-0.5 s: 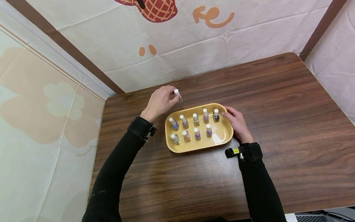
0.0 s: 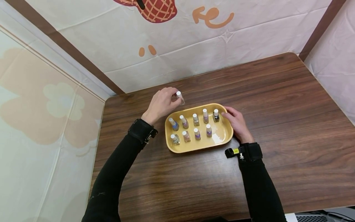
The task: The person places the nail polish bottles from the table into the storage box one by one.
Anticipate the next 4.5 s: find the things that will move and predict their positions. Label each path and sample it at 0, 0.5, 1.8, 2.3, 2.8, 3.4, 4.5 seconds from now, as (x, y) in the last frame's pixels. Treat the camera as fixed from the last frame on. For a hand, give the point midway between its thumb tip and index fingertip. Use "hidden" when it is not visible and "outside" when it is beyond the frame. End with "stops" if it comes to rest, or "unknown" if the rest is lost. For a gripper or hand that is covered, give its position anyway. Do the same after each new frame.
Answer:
pale nail polish bottle with white cap: (180, 97) (184, 100) (199, 108) (205, 112) (211, 116) (216, 119) (221, 124)
left hand: (172, 99) (177, 100) (191, 109) (197, 112) (201, 116) (206, 119) (213, 123)

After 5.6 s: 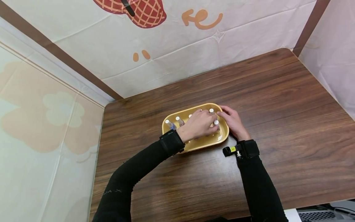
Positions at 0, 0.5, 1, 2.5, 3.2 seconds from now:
left hand: (207, 125) (207, 127) (207, 127) (207, 128) (200, 127)

